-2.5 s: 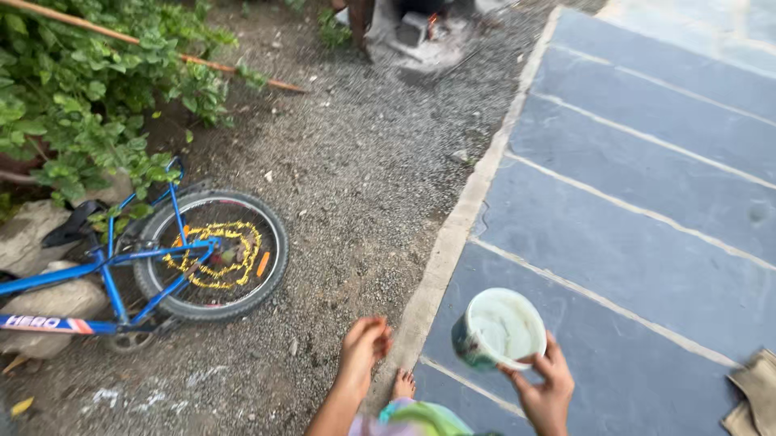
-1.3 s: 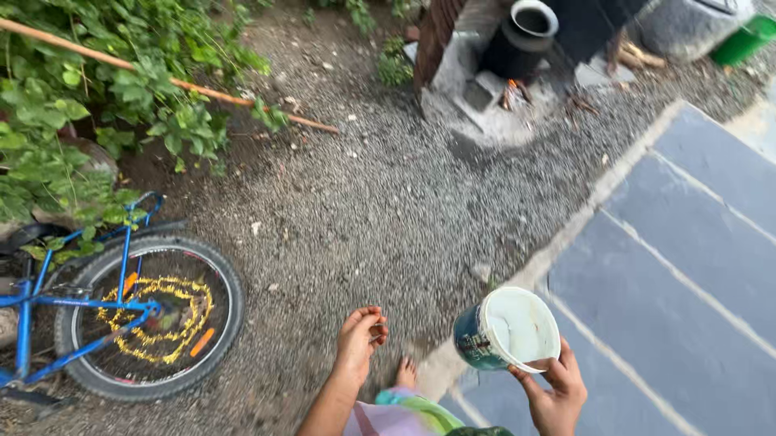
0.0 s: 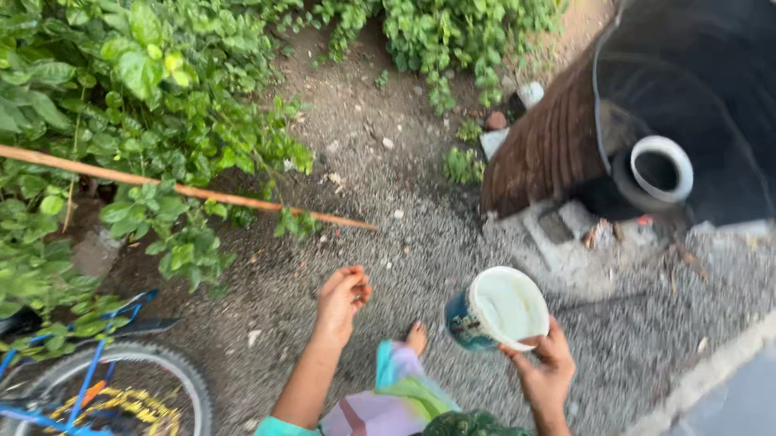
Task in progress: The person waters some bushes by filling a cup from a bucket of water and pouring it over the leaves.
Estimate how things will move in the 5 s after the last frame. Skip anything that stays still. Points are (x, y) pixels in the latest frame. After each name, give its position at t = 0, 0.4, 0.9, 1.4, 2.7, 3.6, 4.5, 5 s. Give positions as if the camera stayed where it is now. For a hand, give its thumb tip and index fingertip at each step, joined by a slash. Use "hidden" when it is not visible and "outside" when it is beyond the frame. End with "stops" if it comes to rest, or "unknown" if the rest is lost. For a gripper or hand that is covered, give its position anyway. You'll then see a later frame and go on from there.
small white and blue plastic bucket: (497, 310) (509, 204) (464, 102) (435, 43) outside outside outside outside
left hand: (359, 279)/(362, 276) (374, 217)/(376, 214) (354, 127)/(356, 125) (321, 83)/(323, 81) outside outside outside outside
right hand: (506, 345)/(522, 336) (518, 234)/(530, 223) (471, 124)/(481, 115) (443, 60)/(450, 50) outside outside (273, 22)/(265, 30) (301, 28)/(294, 36)

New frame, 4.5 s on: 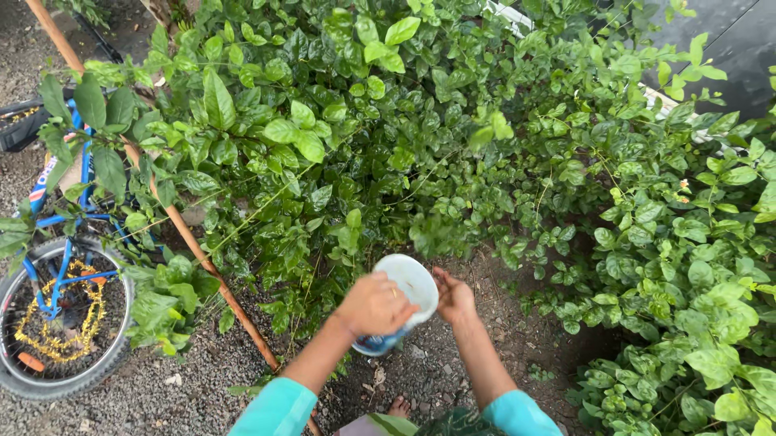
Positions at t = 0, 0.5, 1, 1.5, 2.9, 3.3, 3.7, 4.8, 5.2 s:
small white and blue plastic bucket: (398, 304) (420, 336) (408, 272) (392, 235) (413, 300) (403, 230) (393, 277) (388, 317) (389, 314)
left hand: (415, 304)/(396, 308) (449, 343)/(426, 342) (449, 241)/(417, 253) (411, 205)/(395, 219) (453, 280)/(426, 286) (442, 179)/(418, 199) (422, 257)/(398, 269) (408, 311)/(392, 321) (407, 306)/(392, 314)
right hand: (447, 274)/(434, 268) (463, 306)/(448, 302) (457, 173)/(440, 165) (493, 149)/(478, 142) (428, 237)/(403, 243) (439, 165)/(419, 167) (443, 252)/(425, 248) (469, 70)/(452, 59) (391, 273)/(387, 270)

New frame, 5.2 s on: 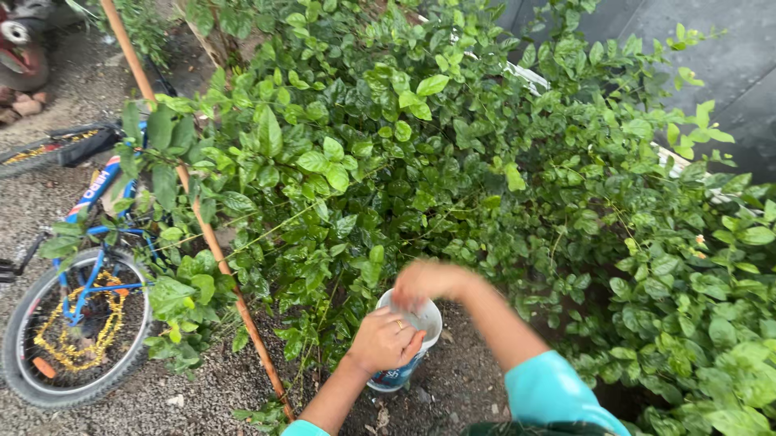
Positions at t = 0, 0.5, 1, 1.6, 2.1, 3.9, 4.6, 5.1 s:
small white and blue plastic bucket: (404, 342) (394, 348) (408, 335) (419, 347) (430, 346) (413, 338) (413, 337) (403, 331)
left hand: (422, 334)/(406, 342) (411, 336)/(396, 345) (428, 328)/(412, 337) (439, 341)/(423, 349) (448, 339)/(432, 346) (431, 329)/(415, 340) (432, 329)/(415, 337) (421, 320)/(405, 332)
right hand: (406, 303)/(402, 301) (438, 244)/(425, 240) (442, 288)/(435, 291) (551, 171)/(548, 168) (433, 318)/(426, 321) (488, 191)/(480, 181) (409, 330)/(398, 332) (468, 190)/(468, 176)

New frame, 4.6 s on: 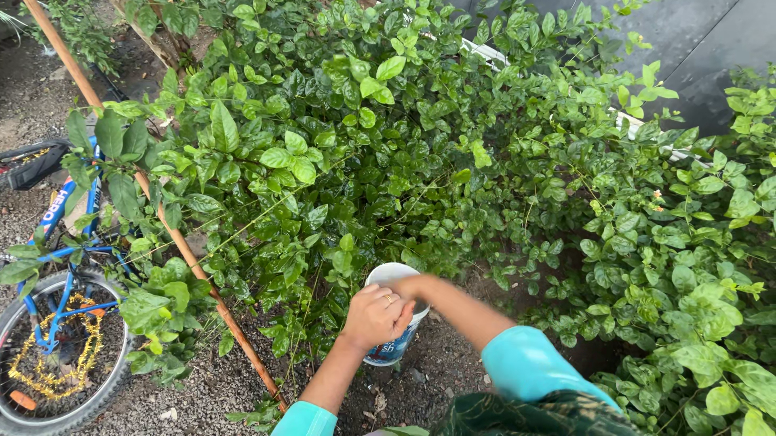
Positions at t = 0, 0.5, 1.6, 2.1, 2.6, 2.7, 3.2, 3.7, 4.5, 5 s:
small white and blue plastic bucket: (394, 315) (383, 310) (394, 319) (401, 320) (395, 314) (396, 312) (404, 320) (397, 316) (419, 336) (428, 325)
left hand: (411, 304)/(396, 315) (400, 297)/(386, 311) (411, 304)/(397, 316) (423, 309)/(408, 318) (412, 301)/(399, 313) (411, 297)/(398, 311) (425, 307)/(410, 316) (415, 304)/(402, 315) (442, 327)/(426, 335) (447, 316)/(432, 325)
right hand: (393, 312)/(383, 315) (434, 166)/(432, 152) (485, 182)/(488, 167) (391, 318)/(387, 320) (463, 197)/(465, 190) (500, 196)/(511, 181) (388, 306)/(378, 307) (462, 218)/(467, 210) (411, 327)/(404, 326) (601, 186)/(596, 180)

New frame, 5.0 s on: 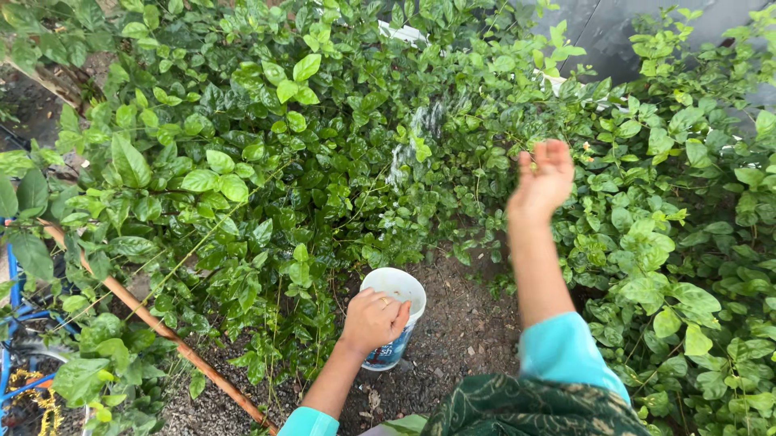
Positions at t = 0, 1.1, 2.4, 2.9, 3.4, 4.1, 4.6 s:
small white and blue plastic bucket: (390, 319) (393, 330) (423, 321) (447, 333) (457, 333) (475, 341) (493, 345)
left hand: (407, 305)/(395, 317) (413, 316)/(398, 327) (444, 316)/(428, 327) (473, 338)/(454, 342) (483, 336)/(459, 343) (508, 357)/(488, 357) (518, 357)/(492, 356)
right hand: (522, 150)/(516, 146) (529, 134)/(531, 121) (574, 194)/(581, 180) (435, 336)/(427, 329) (667, 261)/(674, 264) (453, 347)/(451, 346) (686, 293)/(680, 290)

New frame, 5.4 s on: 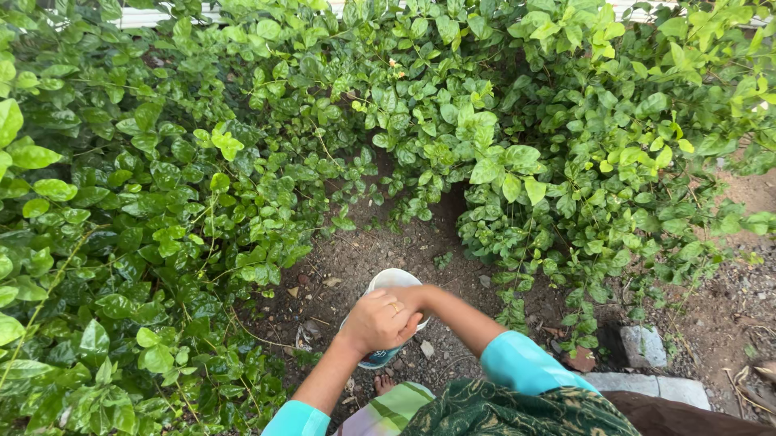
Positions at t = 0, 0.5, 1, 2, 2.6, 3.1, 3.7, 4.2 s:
small white and blue plastic bucket: (390, 319) (393, 300) (405, 309) (390, 313) (392, 318) (388, 311) (391, 312) (379, 309)
left hand: (417, 316)/(404, 319) (413, 297)/(391, 310) (428, 303)/(407, 315) (412, 303)/(392, 317) (422, 311)/(404, 322) (410, 300)/(390, 314) (415, 307)/(399, 318) (402, 301)/(384, 316)
right hand: (389, 314)/(384, 315) (585, 199)/(580, 195) (431, 235)/(418, 228) (480, 183)/(476, 158) (392, 324)/(379, 316) (510, 183)/(511, 175) (385, 302)/(383, 304) (477, 163)/(481, 160)

